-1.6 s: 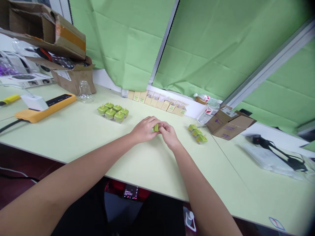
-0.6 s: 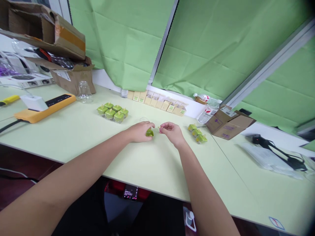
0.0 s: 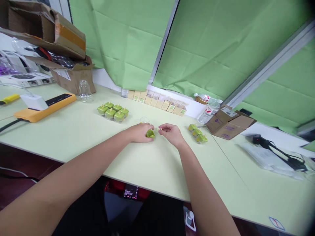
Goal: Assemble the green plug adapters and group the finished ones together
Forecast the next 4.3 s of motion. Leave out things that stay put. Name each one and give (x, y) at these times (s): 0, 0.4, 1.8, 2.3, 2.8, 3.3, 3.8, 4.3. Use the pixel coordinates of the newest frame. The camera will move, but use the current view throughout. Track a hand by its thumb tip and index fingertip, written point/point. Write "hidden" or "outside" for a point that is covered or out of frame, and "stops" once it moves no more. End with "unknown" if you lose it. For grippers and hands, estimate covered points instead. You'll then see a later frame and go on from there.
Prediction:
left hand: (152, 140)/(155, 130) (153, 140)/(152, 134) (153, 140)/(152, 135) (153, 140)/(152, 134) (153, 140)/(152, 135) (154, 140)/(152, 135) (153, 137)/(156, 133) (153, 133)/(158, 130)
right hand: (159, 131)/(159, 128) (159, 129)/(161, 129) (156, 132)/(158, 132) (156, 133)/(157, 132) (156, 134)/(156, 133) (155, 133)/(156, 133) (155, 133)/(153, 133) (155, 130)/(153, 129)

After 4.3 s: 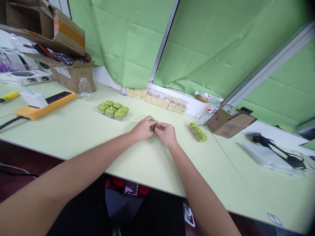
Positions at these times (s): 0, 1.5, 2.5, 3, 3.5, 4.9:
green adapter cap with loop: (153, 128) (153, 129) (153, 125) (153, 127) (157, 125) (160, 122)
left hand: (154, 131)/(159, 127) (153, 131)/(159, 128) (154, 128)/(159, 123) (155, 129)/(160, 124) (158, 129)/(163, 121) (158, 123)/(157, 123)
right hand: (156, 128)/(153, 127) (156, 128)/(152, 129) (156, 125)/(153, 124) (155, 125)/(154, 125) (157, 124)/(158, 125) (160, 123)/(159, 122)

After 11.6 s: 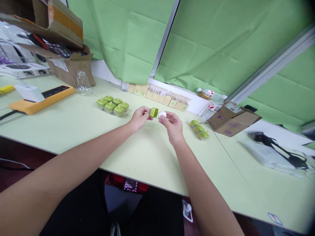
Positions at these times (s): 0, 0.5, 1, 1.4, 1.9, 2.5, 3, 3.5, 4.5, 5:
left hand: (152, 109)/(151, 113) (153, 112)/(152, 115) (153, 112)/(151, 115) (154, 112)/(152, 116) (153, 113)/(151, 117) (153, 112)/(151, 116) (156, 113)/(155, 116) (157, 114)/(157, 116) (157, 116)/(157, 116) (156, 117)/(155, 116)
right hand: (162, 116)/(164, 113) (157, 119)/(159, 115) (155, 120)/(159, 112) (156, 121)/(160, 114) (155, 122)/(159, 115) (156, 120)/(159, 113) (155, 121)/(160, 111) (160, 116)/(159, 113) (163, 117)/(162, 114) (161, 119)/(161, 116)

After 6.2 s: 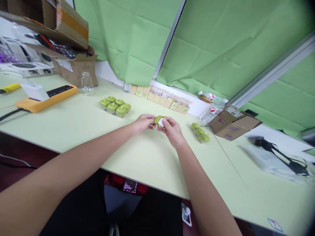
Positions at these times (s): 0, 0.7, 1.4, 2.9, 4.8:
green adapter cap with loop: (158, 121) (160, 129) (168, 124) (155, 126) (158, 128)
white adapter insert: (161, 122) (163, 131) hidden hidden hidden
clear plastic cover: hidden hidden (147, 119) (153, 127) (156, 130)
left hand: (160, 120)/(159, 121) (160, 123)/(159, 126) (150, 109)/(150, 106) (158, 131)/(157, 124) unknown
right hand: (164, 120)/(162, 119) (161, 123)/(160, 124) (169, 120)/(170, 122) (158, 122)/(158, 124) (159, 124)/(160, 127)

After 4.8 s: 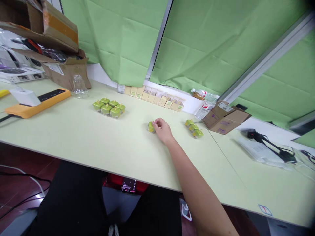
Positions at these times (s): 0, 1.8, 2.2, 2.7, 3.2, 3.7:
green adapter cap with loop: (152, 126) hidden hidden (201, 139) stops
clear plastic cover: (150, 128) hidden hidden (201, 142) stops

